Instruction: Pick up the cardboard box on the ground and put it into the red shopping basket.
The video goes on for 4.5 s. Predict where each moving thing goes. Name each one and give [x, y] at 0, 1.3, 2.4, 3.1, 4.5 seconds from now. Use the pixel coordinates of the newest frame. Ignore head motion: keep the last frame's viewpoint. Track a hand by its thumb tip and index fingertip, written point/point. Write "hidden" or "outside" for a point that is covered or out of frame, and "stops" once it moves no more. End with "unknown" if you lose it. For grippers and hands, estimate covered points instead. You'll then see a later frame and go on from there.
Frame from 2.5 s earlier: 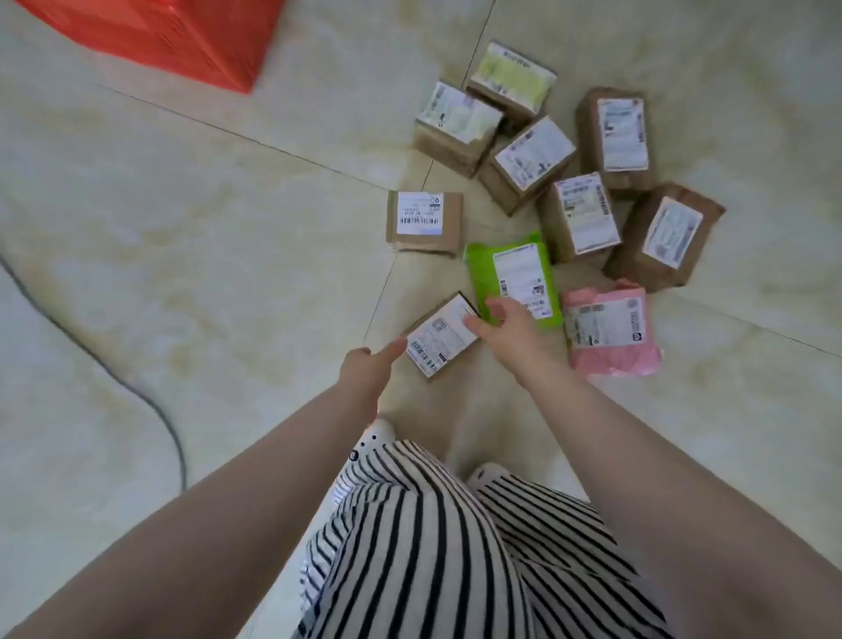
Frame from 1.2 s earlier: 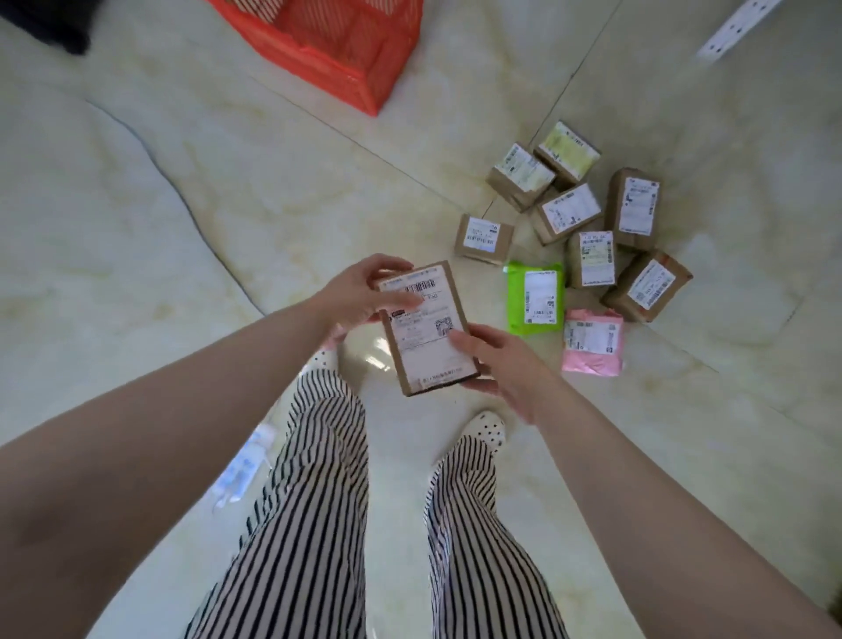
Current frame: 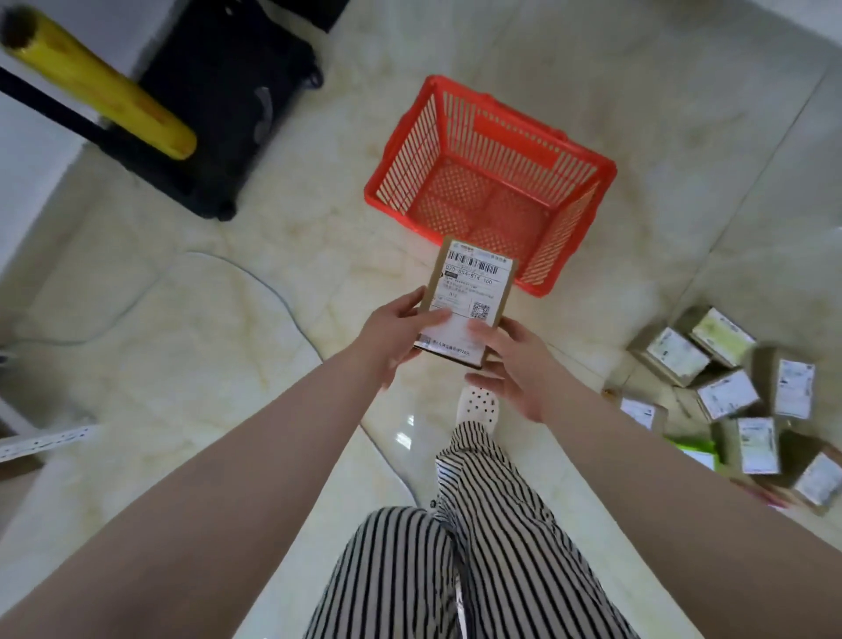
cardboard box with white QR-code label: [467, 302] [453, 164] stops
left hand: [451, 314]/[435, 292] [441, 169]/[438, 175] [450, 146]/[450, 152] [666, 351]/[654, 341] [674, 427]/[653, 440]
right hand: [467, 323]/[476, 315] [448, 171]/[452, 179] [471, 162]/[467, 172] [711, 399]/[700, 401] [715, 446]/[711, 448]

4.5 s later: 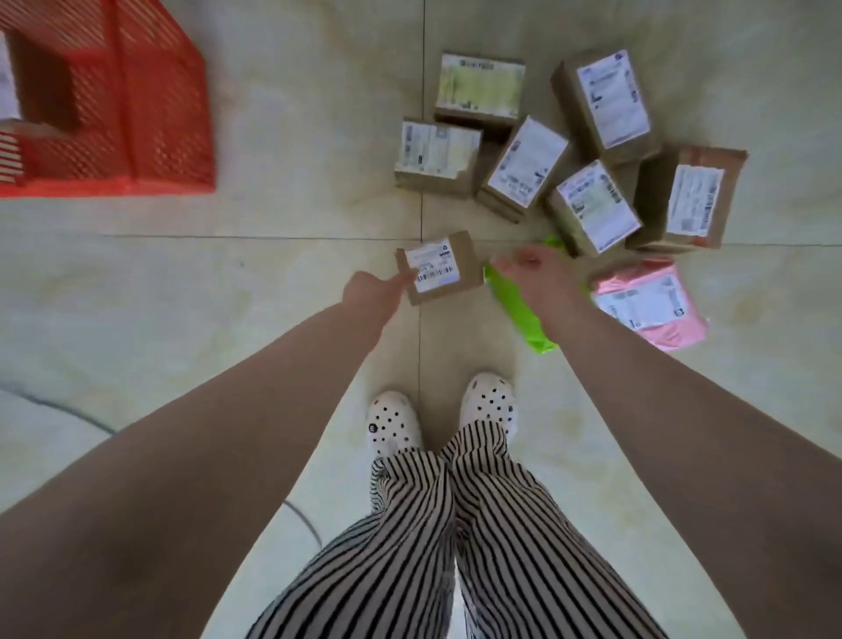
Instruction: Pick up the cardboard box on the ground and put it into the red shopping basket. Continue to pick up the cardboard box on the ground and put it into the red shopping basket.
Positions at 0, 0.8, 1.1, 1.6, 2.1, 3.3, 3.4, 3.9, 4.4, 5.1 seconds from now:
cardboard box with small blue-striped label: [439, 266] [419, 255] [325, 307] outside outside [10, 57] [33, 64] [62, 78] stops
left hand: [413, 264]/[399, 299] [399, 254]/[361, 245] [244, 304]/[243, 240] outside outside outside outside/[17, 100] [35, 87]/[66, 123] outside outside
right hand: [485, 255]/[502, 257] [440, 255]/[464, 277] [348, 342]/[375, 296] outside outside outside/[48, 76] [17, 72]/[61, 77] [28, 76]/[85, 86] outside outside

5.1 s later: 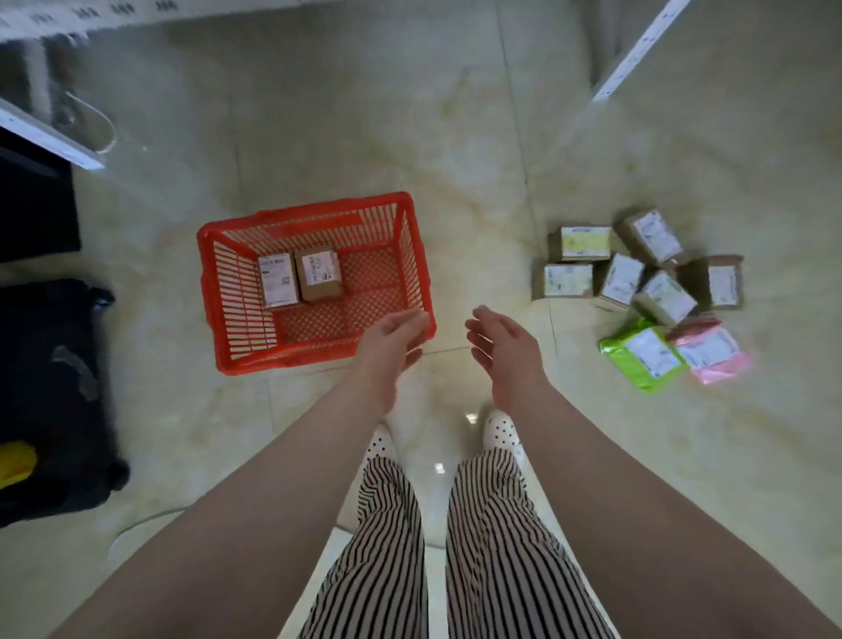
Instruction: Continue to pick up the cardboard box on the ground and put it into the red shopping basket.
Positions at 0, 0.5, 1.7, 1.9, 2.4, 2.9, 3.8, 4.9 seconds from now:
cardboard box with white red-logo label: [618, 281] [618, 281] [618, 281] [618, 281] [641, 274] [694, 245] [510, 352] [341, 268]
left hand: [428, 320]/[426, 315] [631, 342]/[623, 346] [656, 275]/[629, 273] [625, 279]/[601, 271] [645, 283]/[623, 274] [720, 253]/[697, 225] [503, 359]/[451, 360] [324, 276]/[320, 288]
right hand: [478, 310]/[472, 315] [689, 356]/[687, 362] [669, 283]/[673, 295] [641, 288]/[642, 299] [643, 287]/[635, 294] [704, 264]/[690, 275] [534, 363]/[526, 347] [339, 275]/[352, 275]

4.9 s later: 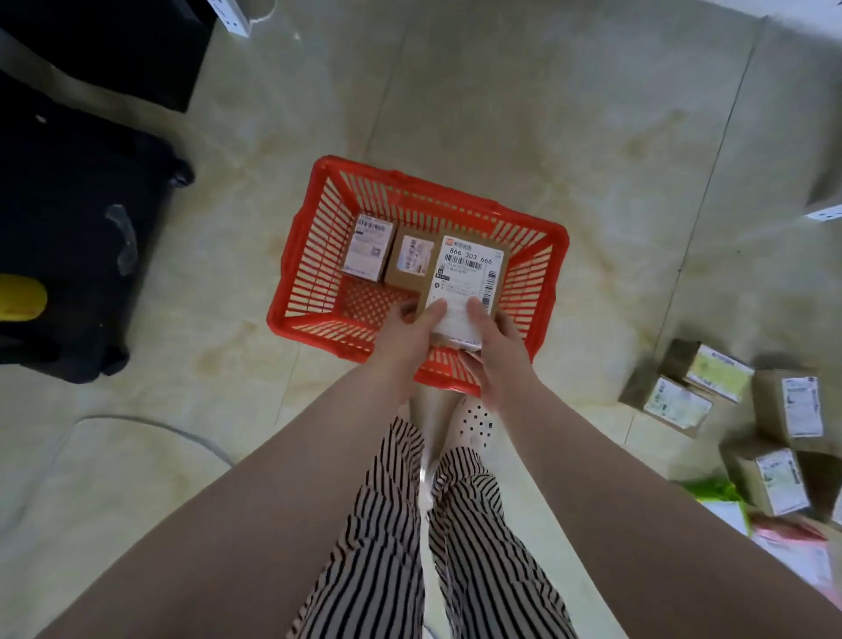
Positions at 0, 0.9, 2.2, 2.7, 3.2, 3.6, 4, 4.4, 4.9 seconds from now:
cardboard box with white red-logo label: [464, 290] [455, 268] stops
cardboard box with yellow label: [713, 370] [713, 370] [713, 370] [713, 370] [713, 370] [713, 370] [724, 372] [822, 369] outside
left hand: [451, 298]/[428, 300] [447, 278]/[433, 290] [597, 366]/[595, 364] outside outside/[831, 376] [783, 358]/[730, 342] [741, 370]/[720, 367] outside/[808, 341] outside
right hand: [465, 304]/[473, 304] [458, 275]/[463, 273] [639, 385]/[630, 392] outside outside [818, 386]/[805, 396] [754, 384]/[739, 387] outside/[831, 396] outside

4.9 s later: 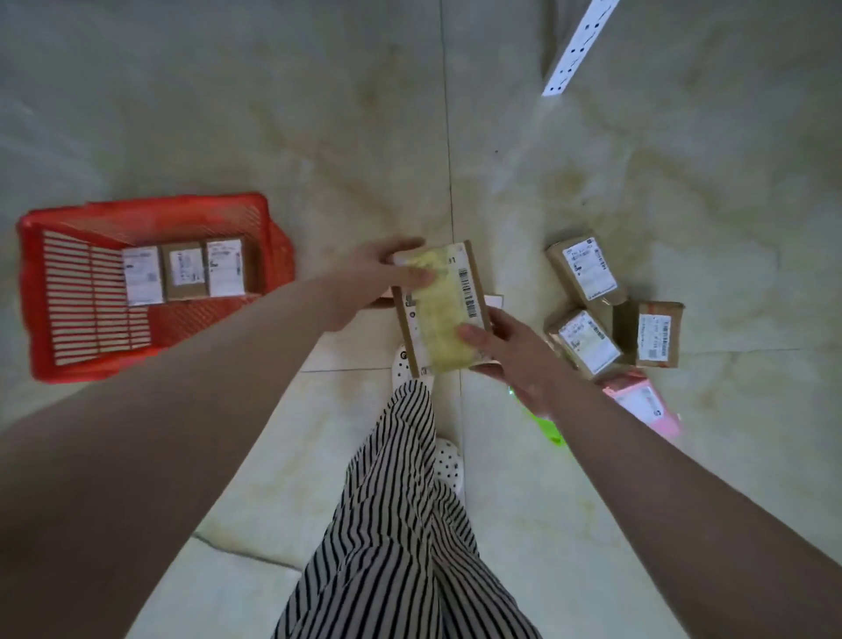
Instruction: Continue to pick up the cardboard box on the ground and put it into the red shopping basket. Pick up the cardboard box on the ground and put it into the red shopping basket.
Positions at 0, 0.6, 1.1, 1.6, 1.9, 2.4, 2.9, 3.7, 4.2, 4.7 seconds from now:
cardboard box with yellow label: [441, 307] [291, 361] [56, 386] [106, 294] [179, 270] [209, 260] stops
left hand: [435, 279]/[430, 245] [247, 405]/[252, 373] outside/[14, 409] [70, 311]/[80, 314] [159, 282]/[167, 286] [193, 277]/[197, 275] [184, 271]/[184, 273] [95, 311]/[114, 316] [284, 410]/[283, 418] [529, 480]/[512, 474]
right hand: [456, 332]/[459, 309] [277, 396]/[296, 381] [18, 425]/[53, 404] [87, 309]/[111, 304] [168, 277]/[187, 275] [201, 269]/[221, 262] [198, 271]/[231, 264] [133, 307]/[141, 315] [346, 421]/[350, 423] [580, 506]/[572, 517]

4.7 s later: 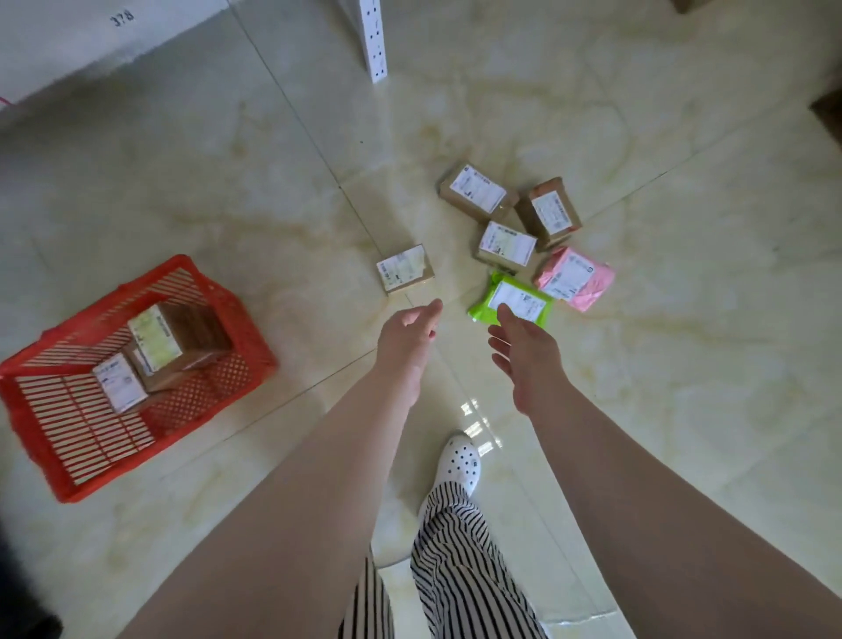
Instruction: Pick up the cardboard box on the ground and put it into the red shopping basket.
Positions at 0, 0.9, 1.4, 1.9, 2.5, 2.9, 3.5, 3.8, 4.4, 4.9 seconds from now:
cardboard box with white and cream label: [505, 246] [505, 246] [505, 246] [512, 241] [522, 189] [475, 229] [240, 454] [145, 498] [28, 426] [32, 383]
left hand: [443, 301]/[440, 314] [537, 173]/[512, 191] [517, 218]/[487, 223] [508, 235]/[489, 231] [525, 171]/[499, 160] [470, 242]/[447, 257] [220, 495]/[221, 481] [117, 543]/[137, 523] outside/[25, 450] [12, 399]/[30, 403]
right hand: [496, 308]/[496, 319] [575, 189]/[567, 214] [544, 231]/[541, 247] [521, 239]/[521, 251] [542, 194]/[533, 193] [498, 232]/[490, 227] [252, 479]/[251, 459] [150, 525]/[158, 502] [15, 442]/[38, 425] outside/[81, 354]

